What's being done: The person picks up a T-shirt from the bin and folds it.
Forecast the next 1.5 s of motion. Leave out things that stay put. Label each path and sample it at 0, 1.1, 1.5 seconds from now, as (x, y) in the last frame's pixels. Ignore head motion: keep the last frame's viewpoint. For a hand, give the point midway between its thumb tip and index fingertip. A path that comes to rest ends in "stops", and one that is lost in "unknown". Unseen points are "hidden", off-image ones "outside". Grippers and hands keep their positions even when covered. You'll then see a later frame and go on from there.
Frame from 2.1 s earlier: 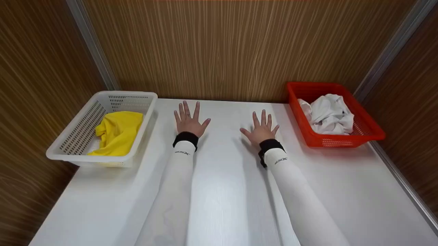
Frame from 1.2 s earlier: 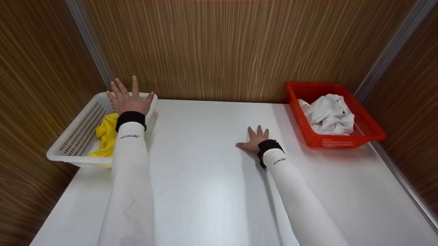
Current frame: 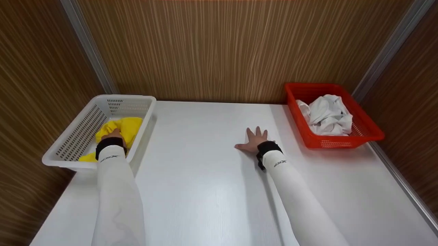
yellow T-shirt: (121, 131) (123, 99) hidden
left hand: (125, 138) (114, 90) unknown

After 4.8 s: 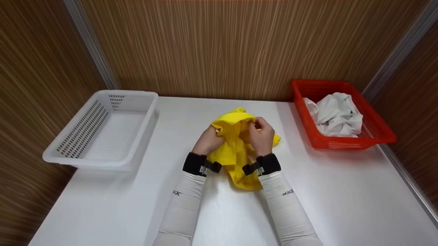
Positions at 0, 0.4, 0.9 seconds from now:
yellow T-shirt: (237, 146) (233, 130) hidden
left hand: (224, 128) (200, 105) unknown
right hand: (254, 120) (276, 107) unknown

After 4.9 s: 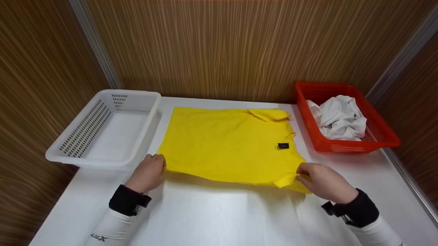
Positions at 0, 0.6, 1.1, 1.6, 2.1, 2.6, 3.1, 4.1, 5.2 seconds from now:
yellow T-shirt: (229, 147) (230, 139) (230, 138) (231, 138) (232, 142) (234, 152) (235, 153) stops
left hand: (166, 169) (173, 139) (178, 137) (188, 149) (187, 151) (187, 160) (186, 157) (185, 119) (177, 120)
right hand: (299, 178) (289, 127) (282, 128) unknown

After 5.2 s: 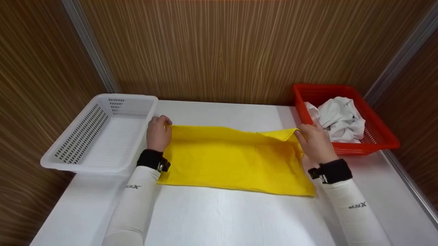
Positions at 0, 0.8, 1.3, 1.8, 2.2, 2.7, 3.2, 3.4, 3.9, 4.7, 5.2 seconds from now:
yellow T-shirt: (233, 159) (231, 165) (231, 166) (232, 166) (232, 166) (233, 155) (231, 148) (231, 149) (239, 157) stops
left hand: (175, 124) (171, 137) (172, 149) (173, 143) (188, 155) (190, 156) (195, 159) (200, 164) (224, 182) (238, 187) (236, 201)
right hand: (297, 132) (291, 166) (282, 175) (283, 167) (276, 175) (274, 161) (274, 147) (274, 143) (262, 136) (256, 136) (251, 188)

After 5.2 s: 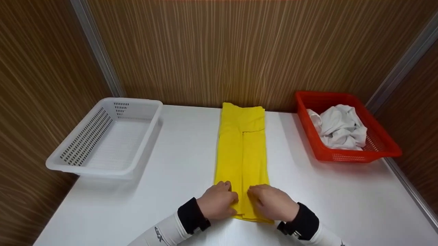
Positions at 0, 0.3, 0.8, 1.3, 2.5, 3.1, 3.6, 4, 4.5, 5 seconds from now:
left hand: (239, 206) (238, 209) (240, 199) (242, 200) (235, 189) (235, 144) (231, 143) (223, 142) (217, 169) (220, 180)
right hand: (254, 194) (258, 205) (253, 208) (258, 201) (270, 191) (268, 149) (264, 148) (270, 146) (275, 174) (274, 184)

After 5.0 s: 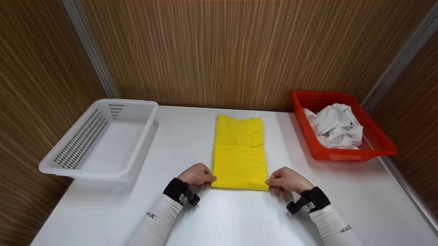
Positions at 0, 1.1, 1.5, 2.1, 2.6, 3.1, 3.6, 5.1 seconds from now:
yellow T-shirt: (240, 153) (240, 153) (239, 152) (239, 151) (240, 151) (241, 174) (243, 163) (240, 160)
left hand: (217, 181) (234, 180) (232, 185) (234, 176) (227, 178) (221, 185) (223, 147) (224, 145)
right hand: (271, 185) (260, 173) (251, 182) (255, 179) (260, 179) (271, 188) (265, 146) (265, 148)

